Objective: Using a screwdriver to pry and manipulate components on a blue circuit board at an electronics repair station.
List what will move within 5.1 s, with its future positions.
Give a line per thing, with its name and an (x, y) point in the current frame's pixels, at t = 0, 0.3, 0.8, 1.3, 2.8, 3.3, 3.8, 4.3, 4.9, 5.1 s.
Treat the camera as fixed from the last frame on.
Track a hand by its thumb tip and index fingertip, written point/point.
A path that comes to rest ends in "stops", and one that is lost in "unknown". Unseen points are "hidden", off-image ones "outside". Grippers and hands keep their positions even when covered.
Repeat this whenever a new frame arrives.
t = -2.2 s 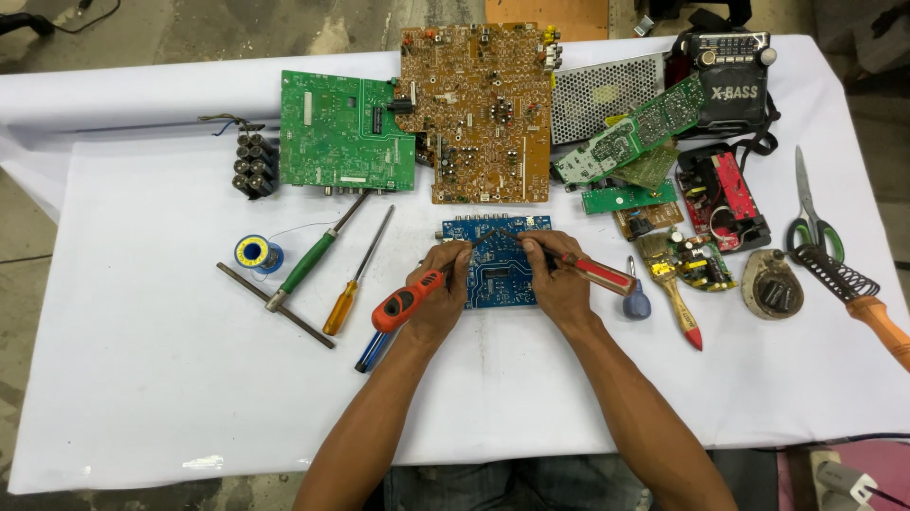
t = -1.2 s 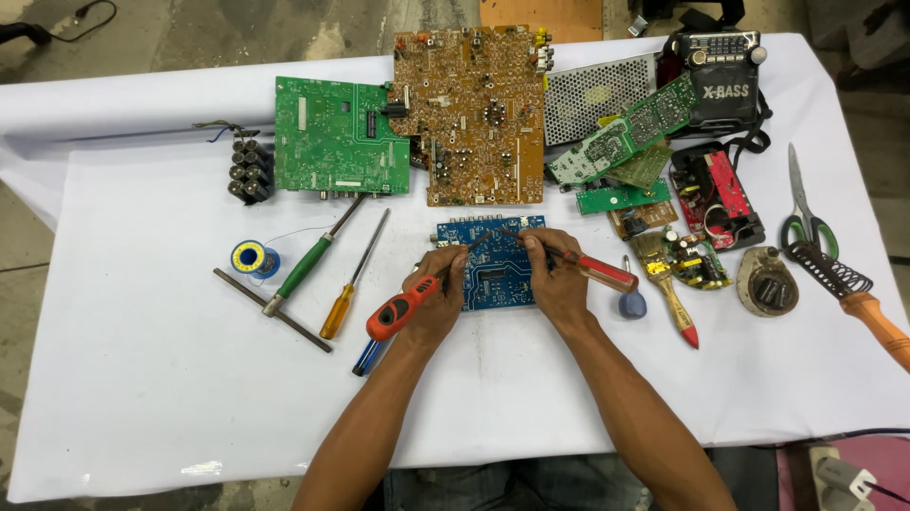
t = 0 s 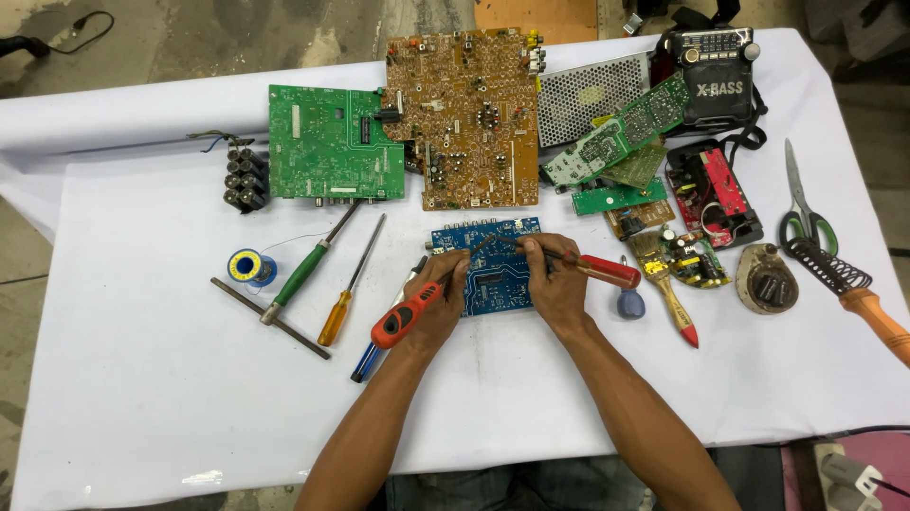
orange and black handled screwdriver: (419, 301) (421, 301) (426, 300) (423, 304) (430, 307) (430, 308) (431, 313) (435, 317) (430, 319) (429, 314)
translucent red handled screwdriver: (576, 260) (576, 262) (580, 263) (595, 252) (600, 247) (600, 246) (601, 247) (601, 250) (599, 249) (600, 257)
left hand: (464, 261)/(467, 260) (466, 262)/(470, 260) (475, 263)/(479, 259) (473, 270)/(478, 267) (482, 271)/(487, 270) (482, 271)/(487, 271) (483, 273)/(488, 271) (491, 276)/(494, 276) (481, 272)/(486, 271) (480, 272)/(484, 271)
right hand: (530, 238)/(520, 244) (531, 238)/(522, 244) (538, 237)/(524, 240) (553, 233)/(537, 240) (560, 229)/(541, 242) (557, 229)/(540, 244) (558, 231)/(541, 243) (558, 231)/(545, 243) (557, 233)/(540, 248) (554, 232)/(540, 239)

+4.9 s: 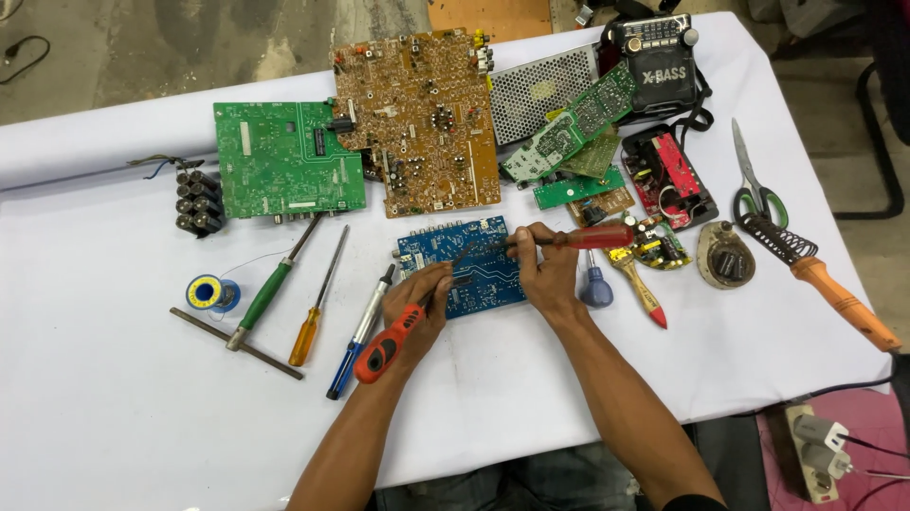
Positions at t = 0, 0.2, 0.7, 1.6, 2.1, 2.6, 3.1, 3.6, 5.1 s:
orange and black handled screwdriver: (402, 326) (401, 321) (394, 313) (392, 313) (387, 313) (386, 313) (389, 314) (394, 318) (411, 314)
translucent red handled screwdriver: (563, 240) (565, 248) (562, 247) (553, 253) (542, 259) (539, 260) (543, 257) (550, 254) (557, 253)
left hand: (449, 275)/(454, 273) (448, 274)/(453, 273) (436, 268)/(440, 265) (440, 271)/(443, 268) (429, 268)/(431, 267) (427, 266)/(429, 266) (428, 268)/(430, 271) (435, 269)/(438, 270) (450, 270)/(452, 266)
right hand: (521, 228)/(506, 245) (518, 228)/(505, 236) (517, 230)/(501, 238) (505, 237)/(498, 244) (492, 242)/(484, 248) (489, 246)/(483, 252) (494, 243)/(486, 250) (501, 240)/(493, 248) (505, 237)/(495, 245)

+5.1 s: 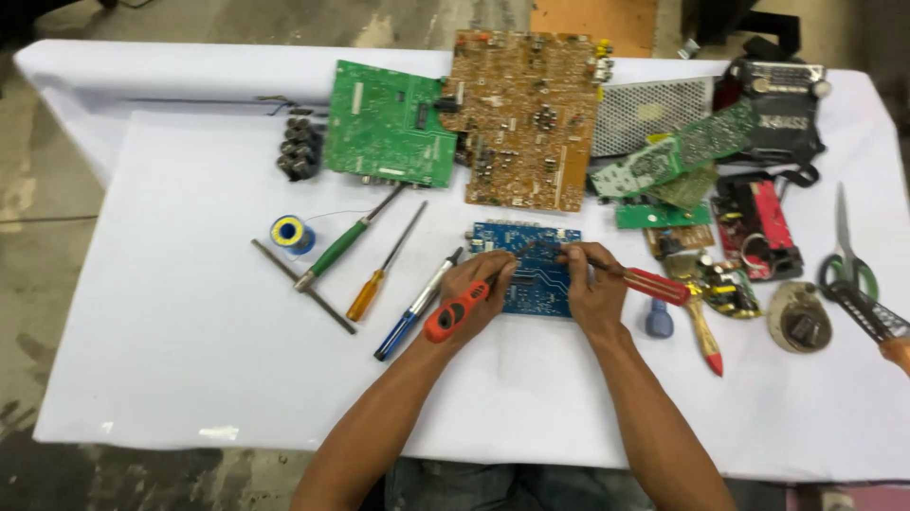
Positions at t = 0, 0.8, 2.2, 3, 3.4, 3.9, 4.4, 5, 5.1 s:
orange and black handled screwdriver: (468, 298) (461, 303) (462, 312) (463, 309) (462, 310) (462, 309) (460, 311) (459, 312) (455, 318)
right hand: (574, 246)/(561, 252) (586, 242)/(570, 247) (596, 243)/(577, 255) (587, 245)/(573, 254) (584, 249)/(568, 259) (583, 250)/(568, 258) (580, 251)/(567, 258) (589, 246)/(574, 257) (588, 247)/(574, 256)

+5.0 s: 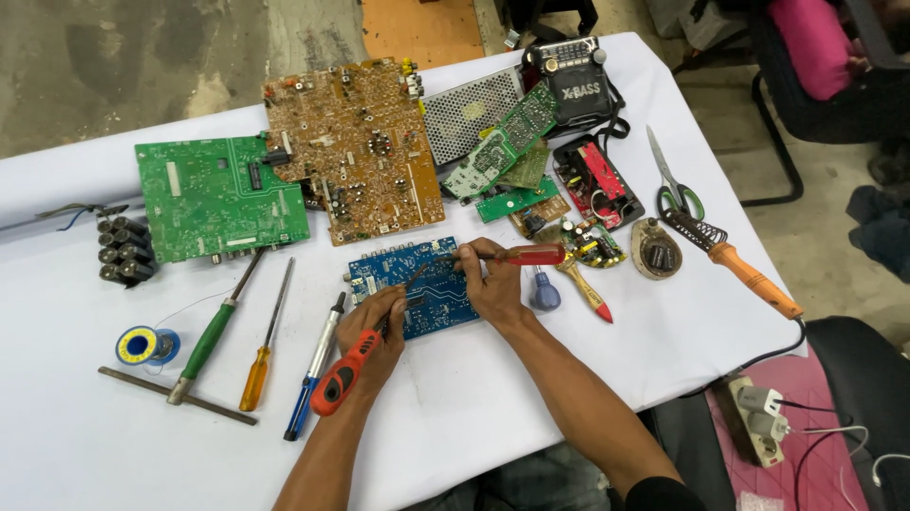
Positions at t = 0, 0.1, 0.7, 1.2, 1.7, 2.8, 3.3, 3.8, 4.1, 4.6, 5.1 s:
left hand: (403, 298)/(406, 295) (400, 300)/(403, 297) (404, 300)/(407, 297) (401, 300)/(404, 297) (407, 304)/(410, 301) (392, 297)/(395, 297) (389, 297)/(392, 298) (383, 293)/(387, 295) (386, 294)/(390, 296) (401, 297)/(406, 295) (408, 298)/(409, 296)

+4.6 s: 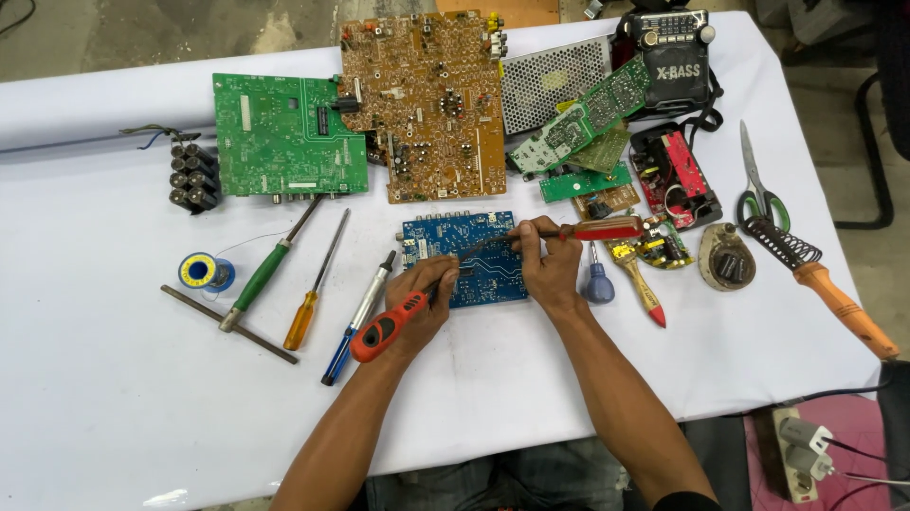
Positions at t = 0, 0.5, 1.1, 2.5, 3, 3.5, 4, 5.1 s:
translucent red handled screwdriver: (570, 231) (571, 232) (575, 226) (571, 240) (558, 248) (554, 245) (551, 245) (562, 242)
left hand: (455, 268)/(460, 267) (462, 270)/(463, 268) (466, 274)/(469, 271) (452, 263)/(455, 263) (439, 258)/(444, 255) (439, 257)/(442, 257) (437, 258)/(439, 258) (436, 264)/(439, 265)
right hand: (526, 222)/(512, 236) (528, 222)/(513, 239) (538, 221)/(521, 238) (524, 221)/(512, 233) (512, 226)/(501, 230) (505, 228)/(496, 234) (504, 230)/(500, 236) (519, 227)/(508, 238)

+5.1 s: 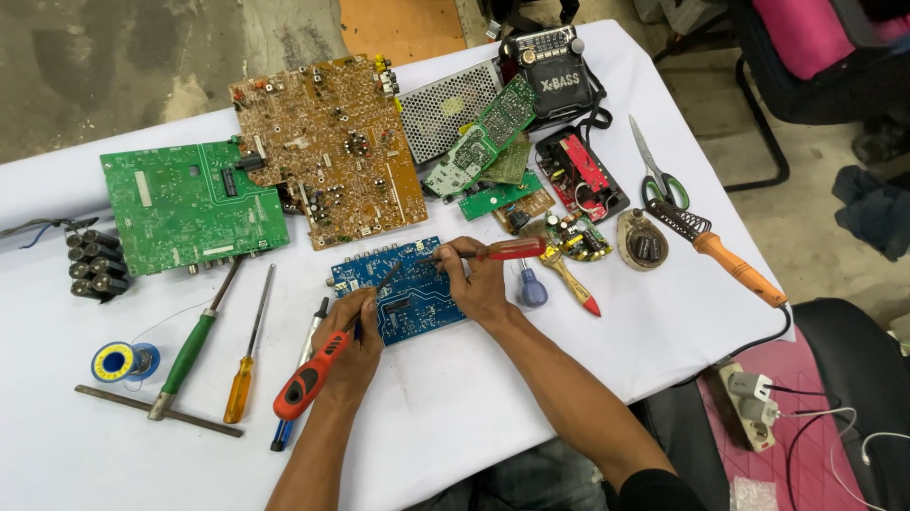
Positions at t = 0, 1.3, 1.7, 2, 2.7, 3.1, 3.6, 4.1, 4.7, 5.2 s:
orange and black handled screwdriver: (326, 356) (346, 354) (347, 359) (350, 359) (338, 348) (327, 345) stops
translucent red handled screwdriver: (486, 253) (498, 236) (502, 238) (502, 236) (492, 247) (489, 249) (479, 259) (477, 261) stops
left hand: (367, 299)/(371, 299) (390, 300)/(394, 299) (392, 303)/(397, 299) (397, 303)/(401, 299) (380, 298)/(383, 297) (367, 296)/(367, 298) (362, 294)/(365, 297) (354, 297)/(357, 305) stops
right hand: (443, 246)/(436, 258) (456, 236)/(444, 252) (459, 232)/(449, 246) (459, 231)/(449, 246) (443, 246)/(431, 261) (440, 249)/(429, 261) (428, 259)/(419, 270) (427, 257)/(421, 264) (420, 261)/(416, 268) (419, 263)/(414, 271)

